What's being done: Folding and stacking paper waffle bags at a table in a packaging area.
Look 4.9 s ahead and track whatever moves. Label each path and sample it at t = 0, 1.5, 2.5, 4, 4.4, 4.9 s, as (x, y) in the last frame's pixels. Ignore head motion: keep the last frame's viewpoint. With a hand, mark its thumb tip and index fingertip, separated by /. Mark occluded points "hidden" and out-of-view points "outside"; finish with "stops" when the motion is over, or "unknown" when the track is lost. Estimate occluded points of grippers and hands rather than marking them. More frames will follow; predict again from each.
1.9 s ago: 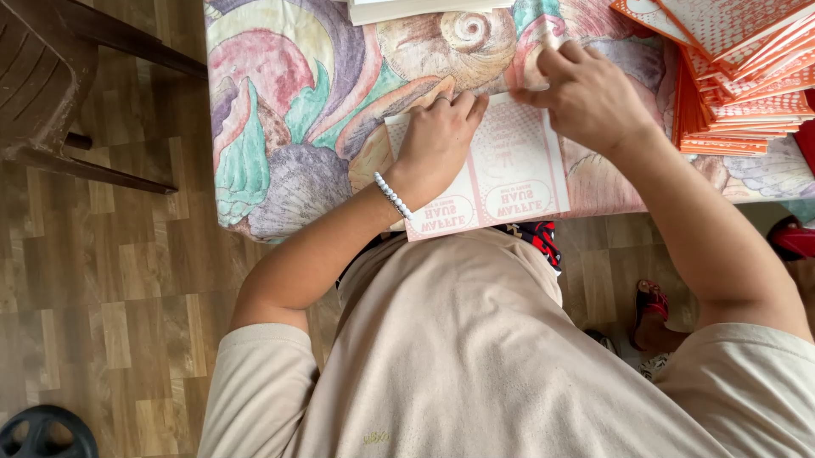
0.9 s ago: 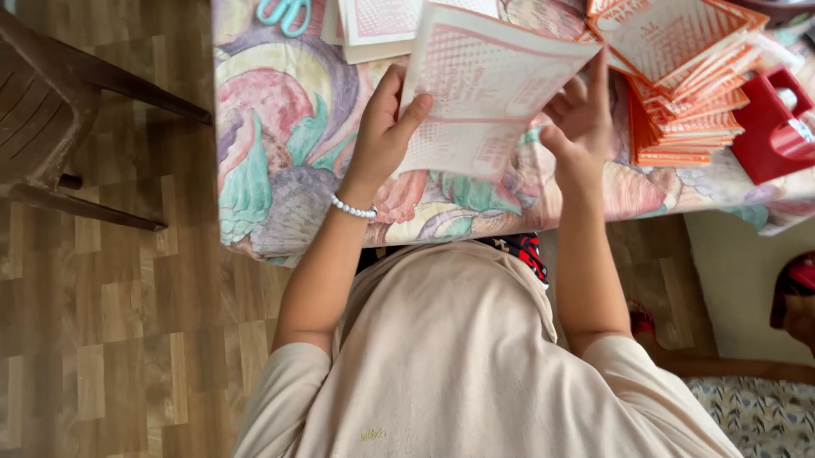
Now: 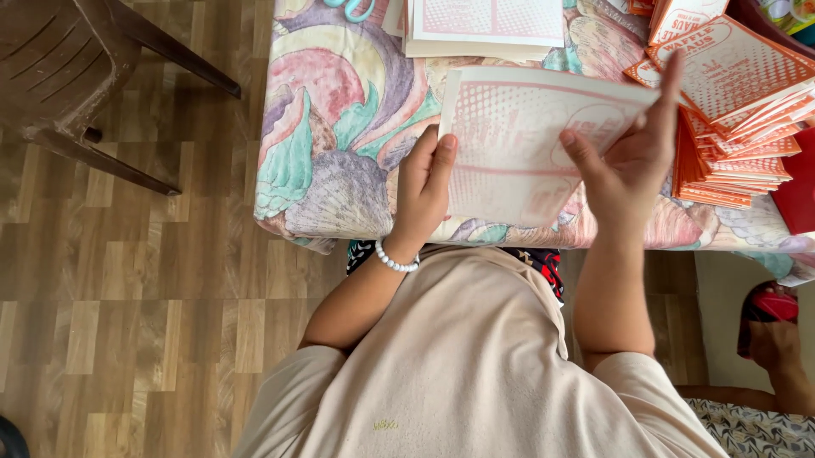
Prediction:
orange and white printed waffle bag: (528, 146) (476, 168) stops
left hand: (449, 140)/(450, 165) (414, 136)/(418, 105) (406, 132)/(413, 107) (419, 127)/(427, 109) (419, 122)/(433, 103) (425, 120)/(439, 101)
right hand: (566, 131)/(680, 62) (428, 101)/(420, 96) (436, 107)/(424, 109) (488, 108)/(488, 120) (480, 105)/(487, 117) (470, 106)/(467, 103)

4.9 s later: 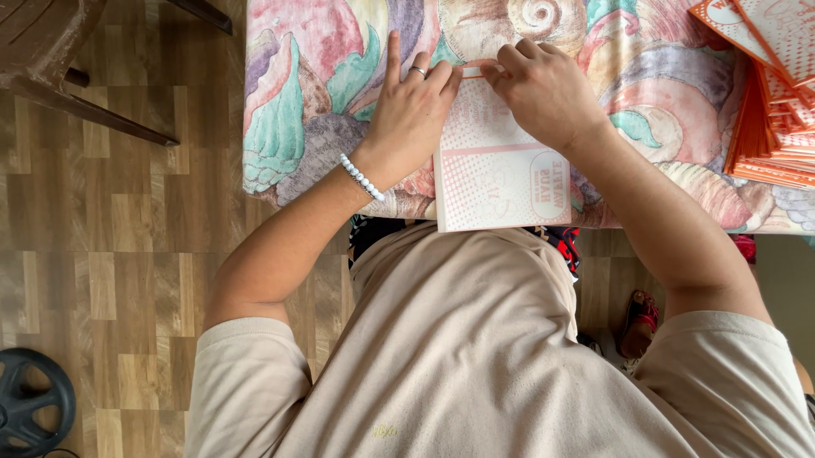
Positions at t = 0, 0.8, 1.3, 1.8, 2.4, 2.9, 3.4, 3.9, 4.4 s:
orange and white printed waffle bag: (503, 149) (506, 148) (507, 148) (508, 147) (508, 146) (528, 151) (567, 137) (572, 146) (516, 232)
left hand: (441, 91)/(458, 67) (463, 96)/(470, 81) (466, 95)/(490, 60) (468, 90)/(495, 64) (463, 75)/(481, 81) (504, 91)/(498, 81) (469, 141)/(475, 126) (474, 144)/(476, 127) (469, 156)/(482, 167)
right hand: (495, 73)/(491, 68) (534, 65)/(539, 71) (536, 69)/(533, 71) (533, 68)/(515, 63) (624, 51)/(595, 40) (544, 138)/(568, 99) (591, 131)/(633, 109) (619, 158)/(669, 92) (705, 210)/(695, 89)

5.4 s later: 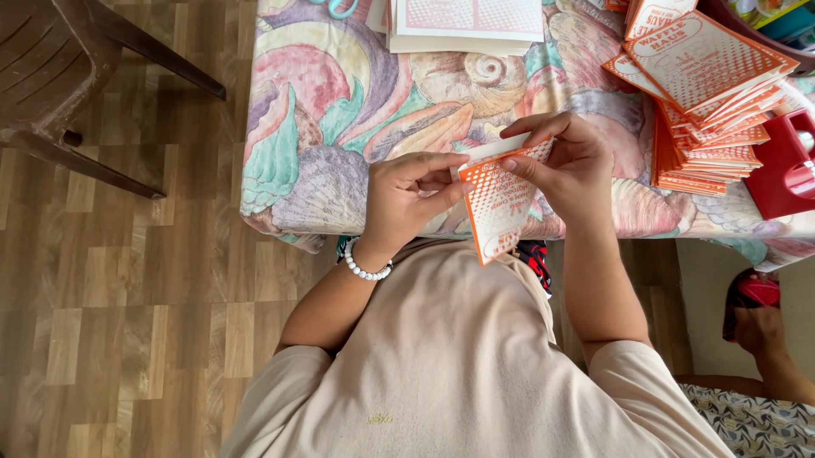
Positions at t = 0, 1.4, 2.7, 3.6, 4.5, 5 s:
orange and white printed waffle bag: (502, 195) (503, 207) (490, 138) (487, 135) stops
left hand: (468, 184)/(463, 155) (465, 173)/(466, 171) (435, 167)/(446, 140) (448, 180)/(438, 145) (440, 174)/(442, 137) (439, 178)/(441, 138)
right hand: (501, 161)/(529, 143) (537, 166)/(551, 154) (484, 176)/(465, 173) (460, 150)/(455, 122) (539, 128)/(533, 111) (505, 170)/(495, 168)

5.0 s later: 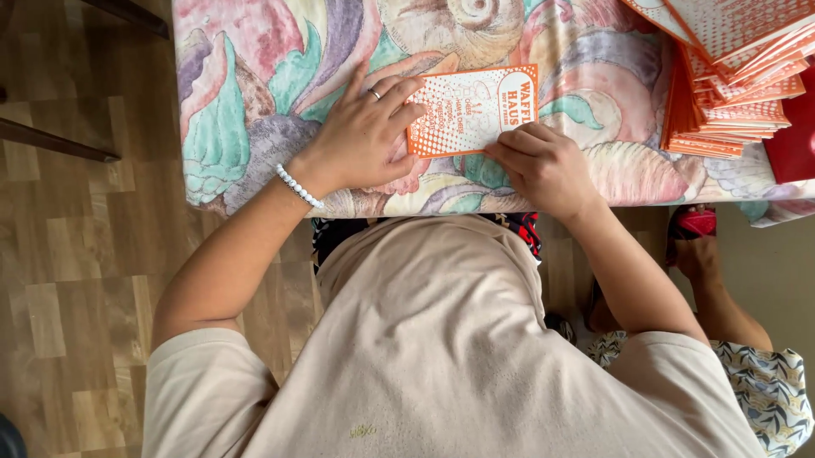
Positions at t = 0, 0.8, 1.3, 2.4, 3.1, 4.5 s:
orange and white printed waffle bag: (472, 112) (474, 114) (470, 110) outside stops
left hand: (421, 160)/(422, 111) (427, 159)/(421, 117) (434, 113)/(431, 74) (476, 151)/(469, 107) (475, 156)/(471, 113) outside
right hand: (498, 149)/(487, 147) (512, 89)/(520, 76) (556, 92)/(566, 52) (777, 37)/(725, 27) outside outside

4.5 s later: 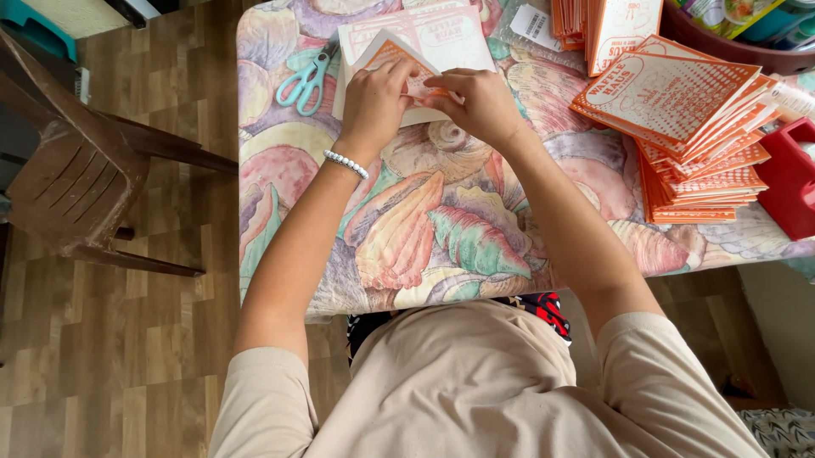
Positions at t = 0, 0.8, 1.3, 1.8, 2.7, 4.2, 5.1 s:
orange and white printed waffle bag sheet: (414, 53) (423, 48) (422, 52) (427, 18) (299, 245) (420, 252) (414, 193)
thin white paper sheet: hidden hidden hidden (446, 114) (388, 264) (316, 183) (316, 183)
left hand: (406, 93)/(414, 77) (407, 86)/(401, 111) (422, 104)/(409, 69) (442, 115)/(415, 72) (275, 256)/(288, 245) (384, 227)/(399, 228) (351, 185)/(354, 163)
right hand: (422, 101)/(427, 83) (443, 79)/(442, 81) (440, 92)/(443, 102) (460, 62)/(468, 70) (439, 231)/(468, 182) (572, 196)/(482, 173) (476, 178)/(485, 158)

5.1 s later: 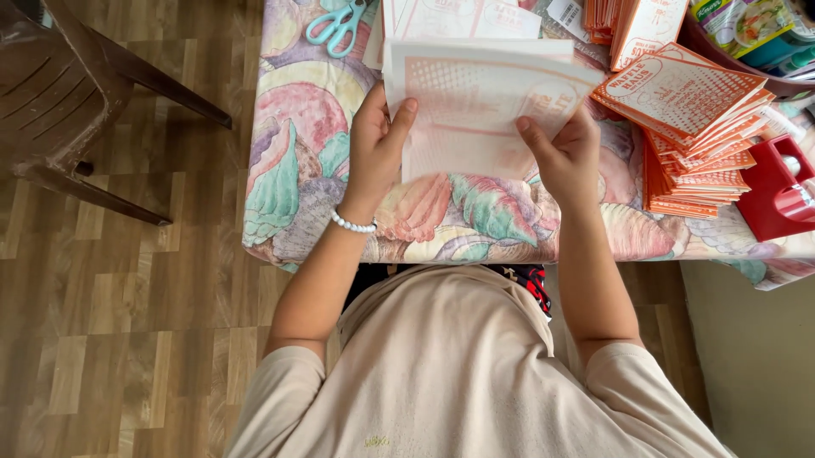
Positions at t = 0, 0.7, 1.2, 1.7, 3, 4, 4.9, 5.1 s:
orange and white printed waffle bag sheet: (481, 112) (487, 125) (466, 197) (474, 155) (458, 159) (461, 156) (448, 160) (450, 168)
left hand: (412, 100)/(416, 81) (418, 122)/(425, 115) (429, 152)/(428, 146) (404, 144)/(410, 152) (401, 161)/(407, 160) (381, 141)/(393, 151) (378, 147)/(391, 150) (377, 157)/(390, 164)
right hand: (523, 121)/(534, 104) (528, 142)/(608, 105) (505, 170)/(520, 162) (516, 158)/(537, 151) (471, 116)/(478, 119) (534, 144)/(542, 136) (473, 138)/(484, 120) (480, 135)/(484, 138)

